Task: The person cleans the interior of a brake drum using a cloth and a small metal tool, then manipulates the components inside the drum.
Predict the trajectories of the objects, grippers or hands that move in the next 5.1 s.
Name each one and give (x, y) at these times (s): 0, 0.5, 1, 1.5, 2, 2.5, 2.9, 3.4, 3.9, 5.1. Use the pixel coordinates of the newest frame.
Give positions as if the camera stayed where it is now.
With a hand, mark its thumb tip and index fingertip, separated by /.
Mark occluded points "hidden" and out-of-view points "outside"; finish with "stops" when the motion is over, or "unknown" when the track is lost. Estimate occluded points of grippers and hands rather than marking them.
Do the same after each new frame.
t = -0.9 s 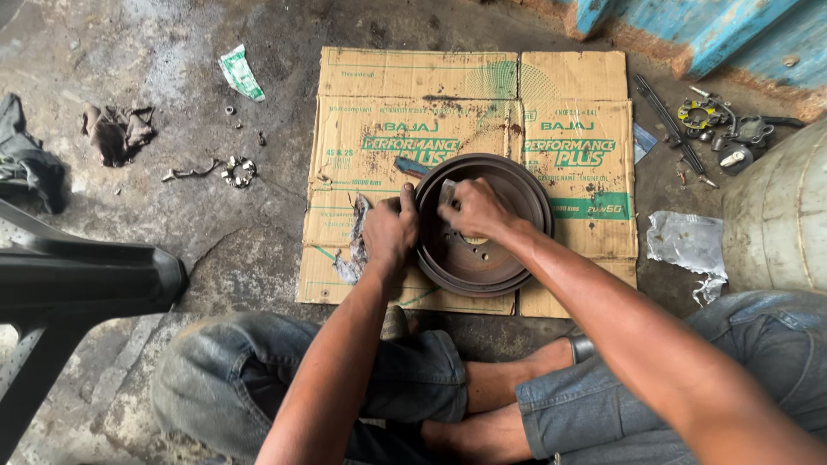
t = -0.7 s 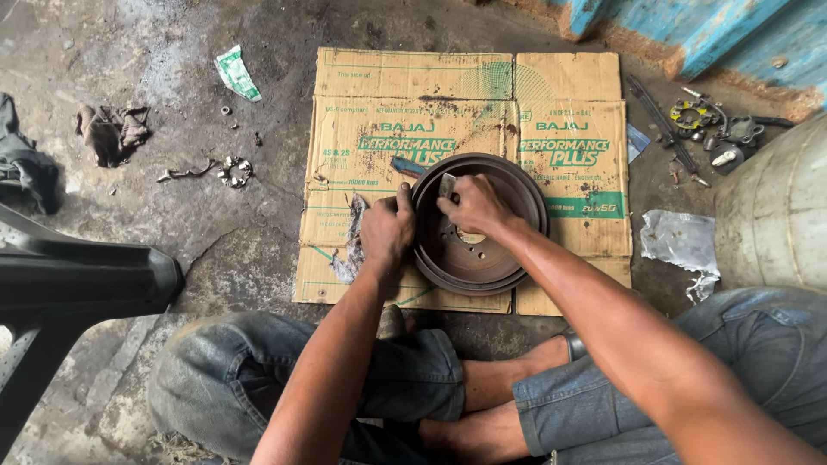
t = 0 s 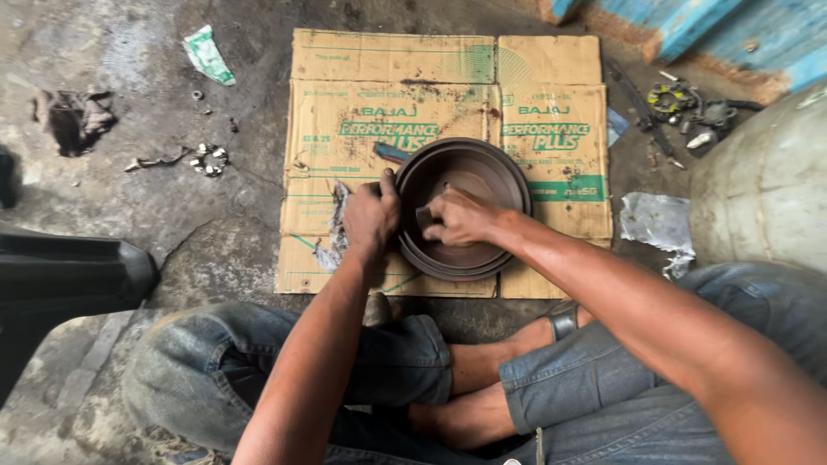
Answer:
rusty round brake drum: (461, 209) (461, 213) (462, 212) (461, 215) (464, 213) (462, 211) (465, 213) (459, 216) (459, 194) (450, 197)
small folded grey sandpaper piece: (424, 217) (421, 222) (416, 223) (422, 232) (413, 216) (458, 245) (461, 236) (508, 188) (511, 158) (508, 139)
left hand: (388, 171)/(374, 197) (388, 174)/(377, 197) (387, 173)/(376, 200) (386, 175)/(378, 201) (387, 173)/(377, 199) (387, 172)/(381, 197) (389, 174)/(379, 199) (404, 165)/(394, 194) (401, 159)/(389, 181) (388, 176)/(385, 170)
right hand: (425, 230)/(431, 224) (428, 239)/(440, 226) (434, 234)/(437, 223) (431, 246)/(439, 232) (435, 226)/(429, 216) (459, 232)/(444, 231) (473, 238)/(464, 234) (500, 205)/(513, 202) (502, 172)/(505, 178) (515, 155)/(519, 162)

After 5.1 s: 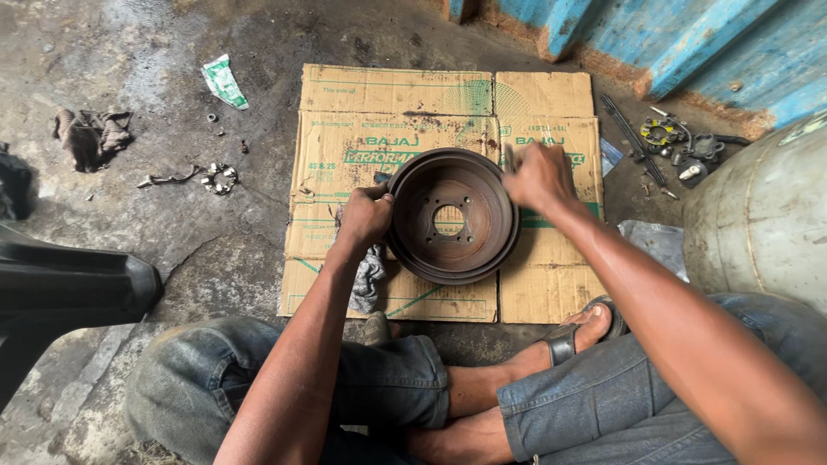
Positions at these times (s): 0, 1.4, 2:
small folded grey sandpaper piece: (509, 160) (524, 220) (520, 204)
right hand: (516, 176)/(520, 183) (525, 229)/(523, 224) (528, 220)/(528, 221)

